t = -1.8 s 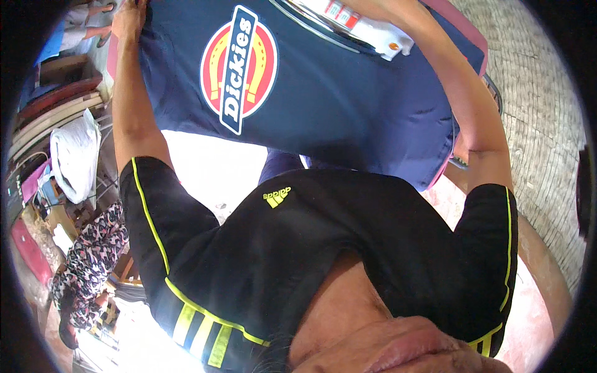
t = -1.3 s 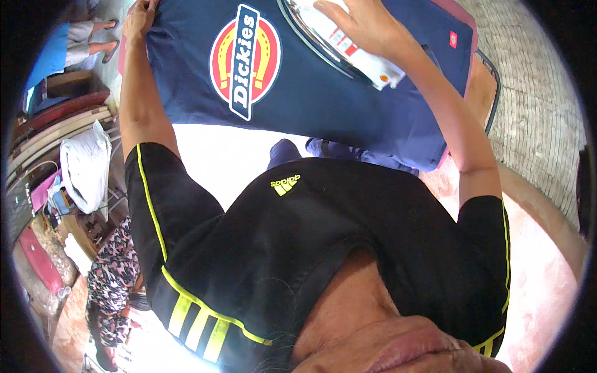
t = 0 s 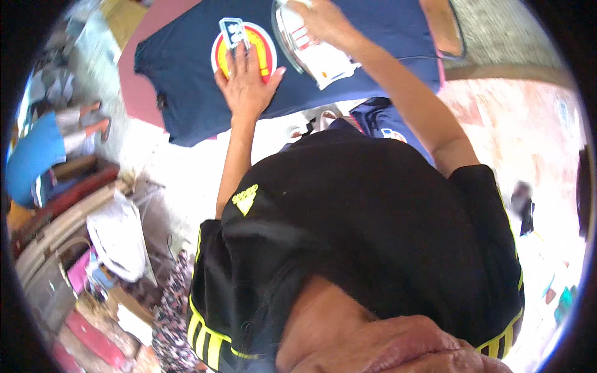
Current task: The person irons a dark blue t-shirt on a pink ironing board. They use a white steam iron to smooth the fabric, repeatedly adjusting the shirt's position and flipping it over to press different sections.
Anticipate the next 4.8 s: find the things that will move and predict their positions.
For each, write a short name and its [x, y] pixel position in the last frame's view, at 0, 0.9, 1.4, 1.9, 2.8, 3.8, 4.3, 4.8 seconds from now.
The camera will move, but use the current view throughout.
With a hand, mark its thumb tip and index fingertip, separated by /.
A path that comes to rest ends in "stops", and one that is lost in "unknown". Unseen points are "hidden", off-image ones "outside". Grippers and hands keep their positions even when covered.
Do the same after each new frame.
navy Dickies sleeveless shirt: [287, 70] [295, 54] [295, 66] [300, 53] [310, 49] [281, 43] [289, 47] [278, 53]
white steam iron: [312, 45] [412, 33] [366, 43] [394, 38] [441, 48] [323, 0] outside outside
left hand: [279, 71]/[248, 48] [270, 77]/[242, 52] [331, 100]/[337, 94] [334, 71]/[321, 61] [340, 95]/[338, 90] [266, 44]/[248, 33] [150, 42]/[138, 53] [136, 52]/[135, 55]
right hand: [287, 7]/[302, 10] [399, 3]/outside [349, 15]/[353, 14] [383, 15]/[385, 11] [446, 9]/[443, 18] outside outside outside

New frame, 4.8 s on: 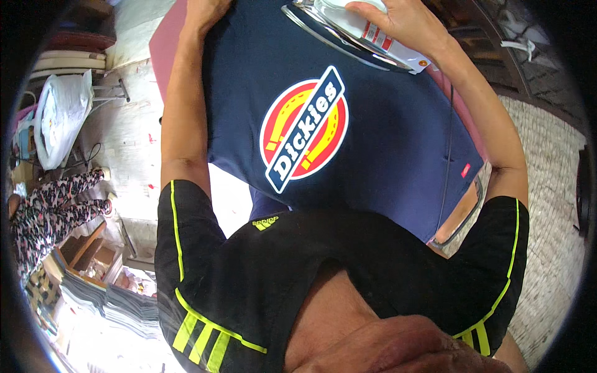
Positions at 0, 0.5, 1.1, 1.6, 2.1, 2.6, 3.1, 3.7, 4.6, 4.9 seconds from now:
navy Dickies sleeveless shirt: [331, 131] [331, 123] [323, 116] [319, 114] [329, 119] [331, 135] [343, 137] [346, 135] [329, 142] [328, 141]
white steam iron: [362, 35] [308, 6] [276, 0] [272, 2] [305, 13] [281, 23] [253, 49] [409, 53] [411, 115] [394, 97]
left hand: outside outside [221, 5]/[215, 5] [217, 5]/[210, 6] [215, 7]/[205, 14] [232, 61]/[227, 52] [239, 126]/[230, 113] [263, 108]/[260, 87] [335, 29]/[344, 9] [306, 10]/outside
right hand: [354, 8]/outside outside outside outside outside outside [243, 44]/[252, 18] outside [422, 98]/[429, 95] [397, 70]/[411, 72]

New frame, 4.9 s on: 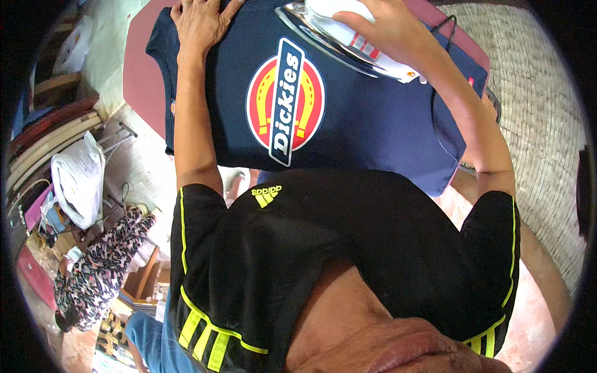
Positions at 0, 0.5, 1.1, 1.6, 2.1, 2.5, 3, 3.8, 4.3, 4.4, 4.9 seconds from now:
navy Dickies sleeveless shirt: [322, 103] [320, 99] [323, 105] [317, 114] [347, 106] [360, 101] [360, 101] [328, 124] [329, 128] [340, 122] [377, 151]
white steam iron: [353, 42] [357, 33] [315, 7] [330, 11] [508, 166] [499, 164] [482, 134] [486, 156] stops
left hand: outside outside outside outside [421, 83]/[427, 49] [418, 231]/[434, 219] [334, 179]/[331, 174] [291, 182]/[289, 174] [301, 199]/[301, 200] [328, 200]/[324, 206] [377, 217]/[403, 216]
right hand: [342, 16]/[362, 11] [357, 16]/[369, 7] outside outside [538, 117]/[525, 118] [522, 134]/[512, 140] [501, 114]/[493, 114] [445, 181]/[450, 182] [407, 189]/[408, 179] [407, 203]/[407, 192] [435, 215]/[428, 193]

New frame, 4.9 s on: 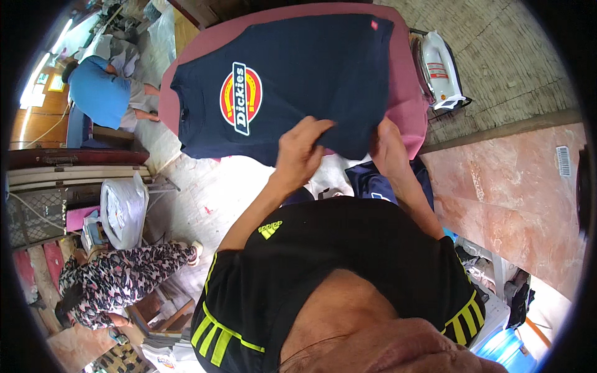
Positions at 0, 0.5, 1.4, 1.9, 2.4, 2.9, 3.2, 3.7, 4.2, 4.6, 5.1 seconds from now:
navy Dickies sleeveless shirt: [289, 89] [249, 115] [186, 116] [157, 49] [306, 5] [291, 4] [299, 96] [299, 85] [308, 90] [305, 83] [312, 100]
left hand: [317, 145]/[331, 124] [147, 182]/[158, 164] [71, 96]/[77, 91] [86, 24]/[88, 25] outside [106, 48]/[112, 38] [201, 165]/[211, 162] [211, 135]/[212, 134] [222, 87]/[220, 85] [231, 61]/[225, 60] [242, 19]/[236, 17]
right hand: [377, 118]/[360, 105] [323, 45]/[339, 40] [280, 91]/[278, 77] unknown

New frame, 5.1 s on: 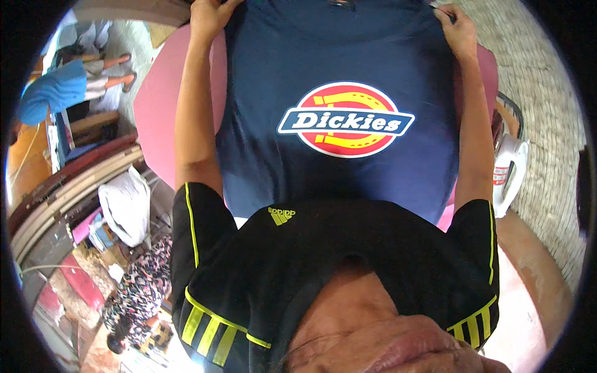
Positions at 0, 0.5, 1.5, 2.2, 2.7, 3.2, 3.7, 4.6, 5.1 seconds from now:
navy Dickies sleeveless shirt: [343, 126] [331, 126] [335, 129] [336, 135] [345, 142] [341, 162] [342, 155] [340, 160] [333, 172]
left hand: outside [220, 138]/[214, 140] [237, 182]/[228, 185] [235, 164]/[223, 173] [226, 159]/[218, 153] [223, 187]/[213, 181] [363, 186]/[371, 174] [413, 184]/[434, 172] [284, 204]/[285, 181]
right hand: [436, 13]/[440, 7] [330, 96]/[325, 84] [229, 136]/[224, 123] [446, 190]/[454, 193] [448, 179]/[460, 178] [437, 205]/[451, 198] [454, 164]/[458, 155] [445, 213]/[454, 209] [419, 174]/[438, 158]

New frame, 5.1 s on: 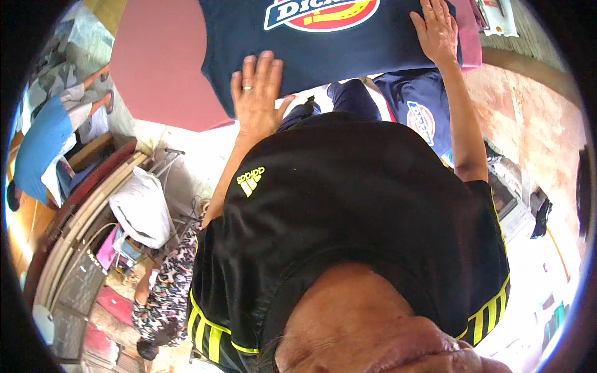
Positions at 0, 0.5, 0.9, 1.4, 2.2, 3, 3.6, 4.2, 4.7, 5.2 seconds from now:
navy Dickies sleeveless shirt: [326, 33] [324, 7] [325, 7] [324, 12] [314, 5] [327, 4] [327, 9] stops
left hand: [290, 96]/[280, 61] [262, 54]/[240, 33] outside outside outside outside outside unknown
right hand: [416, 16]/outside [415, 12]/outside outside outside outside outside unknown

